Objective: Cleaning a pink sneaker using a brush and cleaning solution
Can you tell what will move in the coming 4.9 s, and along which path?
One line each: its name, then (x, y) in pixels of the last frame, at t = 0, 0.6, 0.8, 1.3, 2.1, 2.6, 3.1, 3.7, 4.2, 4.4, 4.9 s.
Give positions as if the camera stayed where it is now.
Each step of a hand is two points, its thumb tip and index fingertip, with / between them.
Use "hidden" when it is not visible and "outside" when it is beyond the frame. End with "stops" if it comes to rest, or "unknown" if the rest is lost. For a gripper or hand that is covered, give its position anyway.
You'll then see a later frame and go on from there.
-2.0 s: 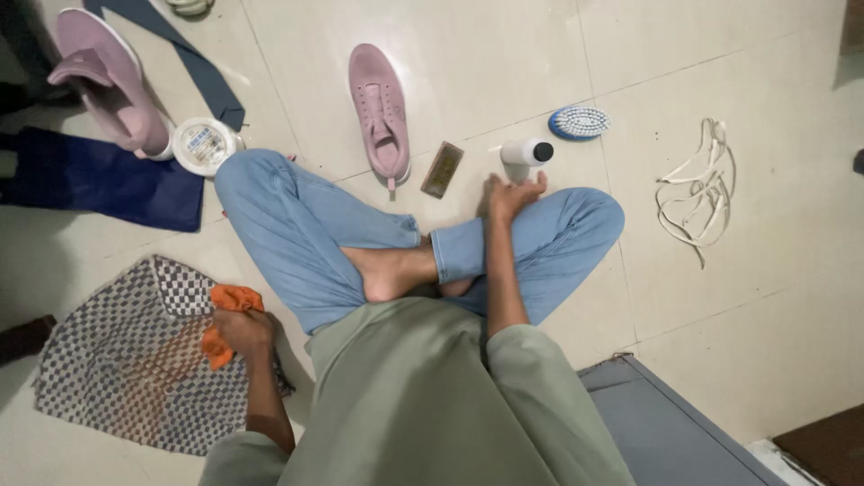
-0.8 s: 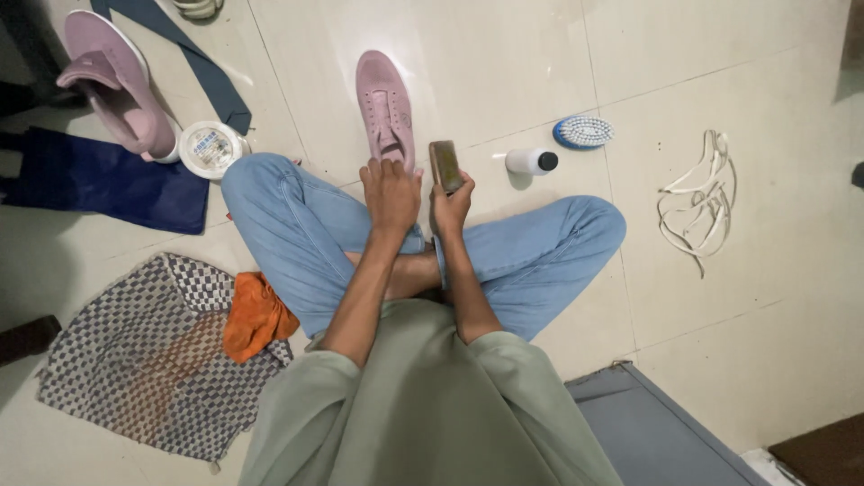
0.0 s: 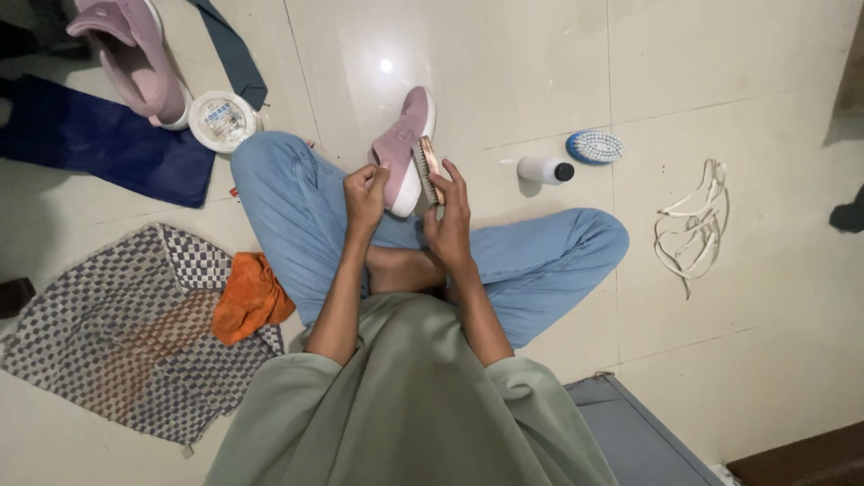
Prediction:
pink sneaker: (404, 149) (413, 156) (413, 158) (415, 159) (421, 160) (430, 148) (423, 144) (430, 144) (433, 147) stops
wooden shoe brush: (429, 171) (435, 175) (439, 168) (438, 171) (464, 151) (460, 147) (459, 112) (468, 114) (469, 128) (469, 149) (457, 74)
left hand: (387, 167)/(383, 189) (388, 162)/(384, 180) (390, 164)/(385, 182) (391, 165)/(384, 183) (394, 164)/(382, 184) (422, 162)/(407, 185) (421, 152)/(415, 173) (434, 158)/(423, 181) (437, 159)/(424, 179) stops
right hand: (435, 207)/(434, 173) (429, 198)/(434, 171) (431, 191)/(442, 163) (430, 190)/(440, 168) (451, 167)/(464, 147) (445, 159)/(461, 137) (448, 111)/(463, 82) (455, 119)/(472, 88) (456, 129)/(468, 103) (456, 151)/(467, 125) (457, 64)/(459, 47)

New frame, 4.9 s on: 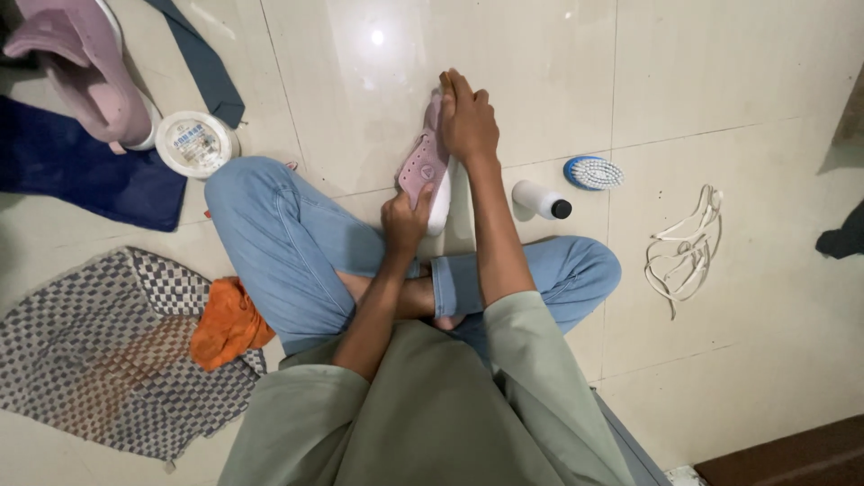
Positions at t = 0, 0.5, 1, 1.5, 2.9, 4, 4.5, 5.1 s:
wooden shoe brush: (451, 93) (463, 158) (456, 91) (459, 195) (443, 90) (464, 135) (458, 104) (465, 148)
right hand: (450, 92)/(454, 70) (452, 170)/(464, 140) (440, 102)/(447, 71) (446, 203)/(461, 177) (443, 89)/(440, 70) (449, 146)/(456, 116) (443, 111)/(446, 88) (451, 161)/(461, 132)

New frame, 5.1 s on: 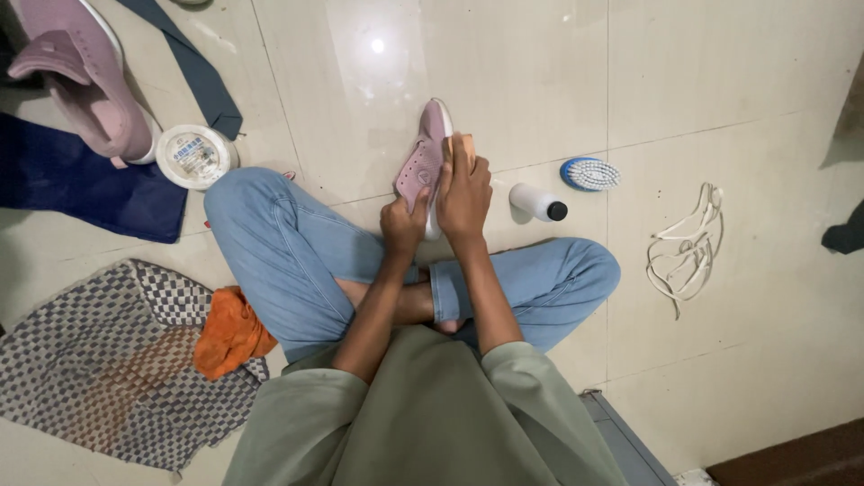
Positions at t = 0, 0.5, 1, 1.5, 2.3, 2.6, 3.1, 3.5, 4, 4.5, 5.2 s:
wooden shoe brush: (462, 153) (450, 100) (455, 195) (454, 141) (452, 155) (451, 157) (443, 204) (443, 205) (439, 216) (440, 218) (443, 192)
left hand: (425, 191)/(413, 212) (424, 191)/(414, 214) (422, 189)/(415, 212) (421, 188)/(411, 210) (421, 188)/(408, 212) (420, 186)/(409, 211) (415, 187)/(412, 210) (414, 188)/(410, 211) (413, 189)/(412, 206) (417, 195)/(411, 202) (408, 198)/(409, 211)
right hand: (449, 166)/(458, 136) (434, 109)/(437, 84) (441, 201)/(454, 174) (436, 152)/(452, 124) (432, 165)/(447, 139) (431, 169)/(444, 143) (423, 214)/(438, 189) (422, 214)/(439, 190) (419, 224)/(436, 199) (423, 225)/(437, 198) (427, 201)/(441, 176)

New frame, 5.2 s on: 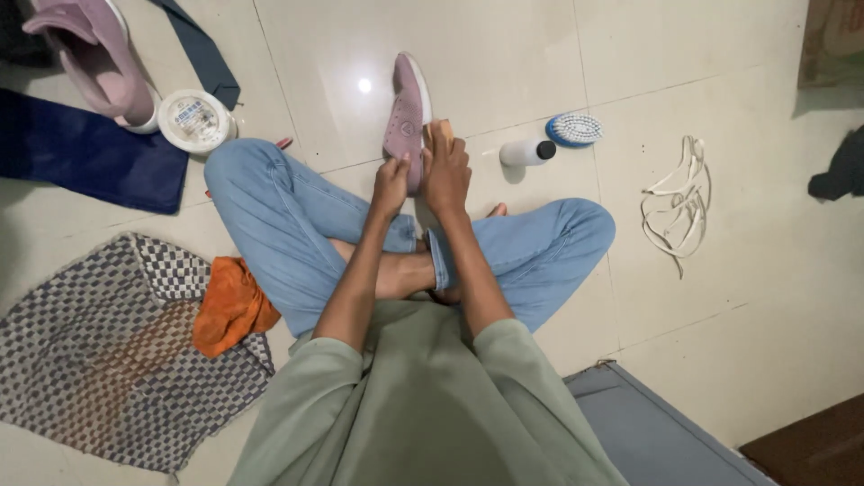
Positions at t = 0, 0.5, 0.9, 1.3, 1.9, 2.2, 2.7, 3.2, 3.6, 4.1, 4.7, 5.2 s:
wooden shoe brush: (439, 139) (429, 170) (435, 131) (429, 161) (426, 57) (433, 79) (410, 42) (436, 103) (410, 39) (437, 96) (415, 50) (417, 42)
right hand: (424, 149)/(435, 124) (414, 180)/(422, 156) (418, 144)/(429, 117) (413, 172)/(422, 149) (411, 71)/(416, 42) (419, 92)/(425, 68) (405, 49)/(409, 30) (423, 118)/(427, 92) (408, 34)/(407, 25) (425, 109)/(429, 83) (405, 56)/(408, 39) (411, 48)/(406, 33)

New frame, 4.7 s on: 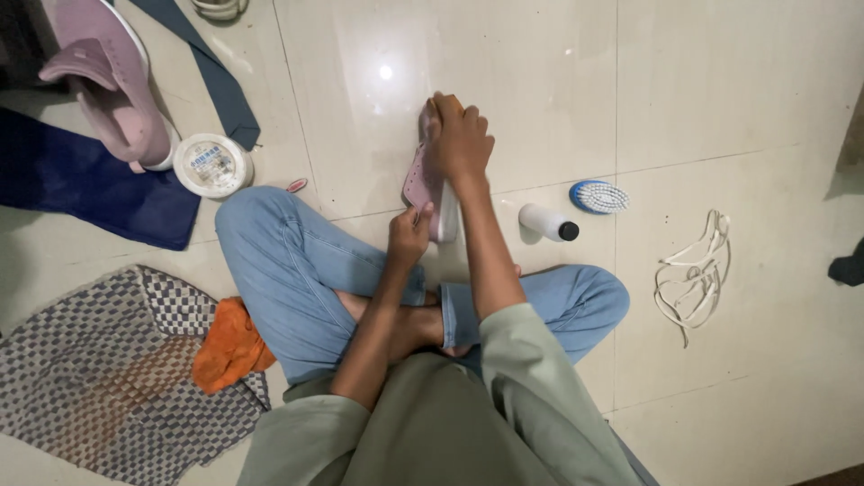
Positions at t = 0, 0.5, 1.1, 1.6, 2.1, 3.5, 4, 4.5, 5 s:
wooden shoe brush: (441, 112) (444, 114) (436, 95) (445, 108) (448, 109) (458, 215) (459, 184) (444, 242) (458, 208)
left hand: (430, 206)/(420, 229) (430, 204)/(420, 228) (430, 205)/(422, 228) (429, 203)/(421, 228) (430, 205)/(413, 229) (429, 206)/(420, 227) (425, 206)/(420, 226) (425, 204)/(421, 225) (434, 224)/(434, 224)
right hand: (430, 119)/(435, 99) (437, 122)/(434, 101) (434, 97)/(428, 81) (442, 121)/(435, 104) (441, 123)/(438, 97) (445, 227)/(455, 202) (442, 195)/(453, 170) (427, 250)/(439, 231) (440, 214)/(460, 191)

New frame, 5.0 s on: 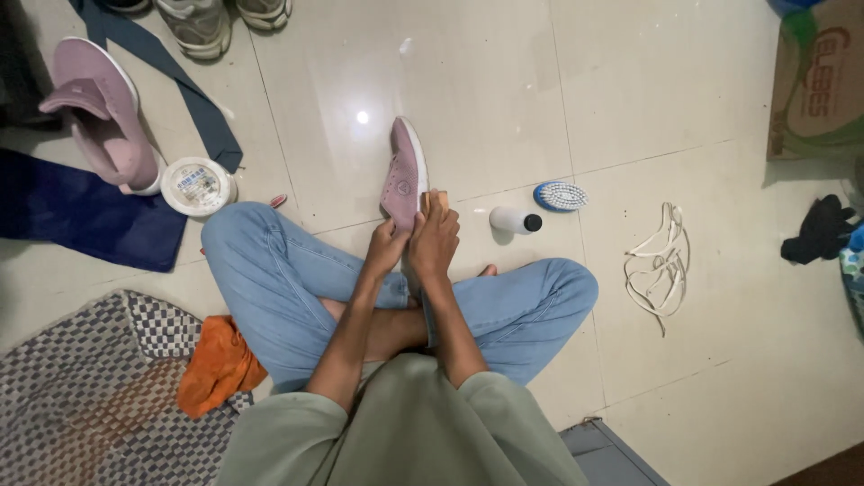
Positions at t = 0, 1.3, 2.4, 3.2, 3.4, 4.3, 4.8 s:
pink sneaker: (405, 175) (415, 228) (412, 236) (398, 227) (397, 220) (384, 221) (385, 219)
wooden shoe brush: (435, 208) (454, 277) (440, 273) (416, 263) (419, 228) (411, 209) (392, 152)
left hand: (415, 227)/(415, 227) (423, 243)/(428, 249) (415, 241)/(420, 249) (392, 250)/(381, 270) (390, 248)/(379, 269) (380, 250)/(365, 275) (380, 248)/(367, 270)
right hand: (419, 215)/(435, 192) (431, 288)/(451, 262) (434, 292)/(426, 265) (410, 280)/(405, 254) (411, 240)/(412, 220) (402, 212)/(411, 193) (388, 151)/(389, 144)

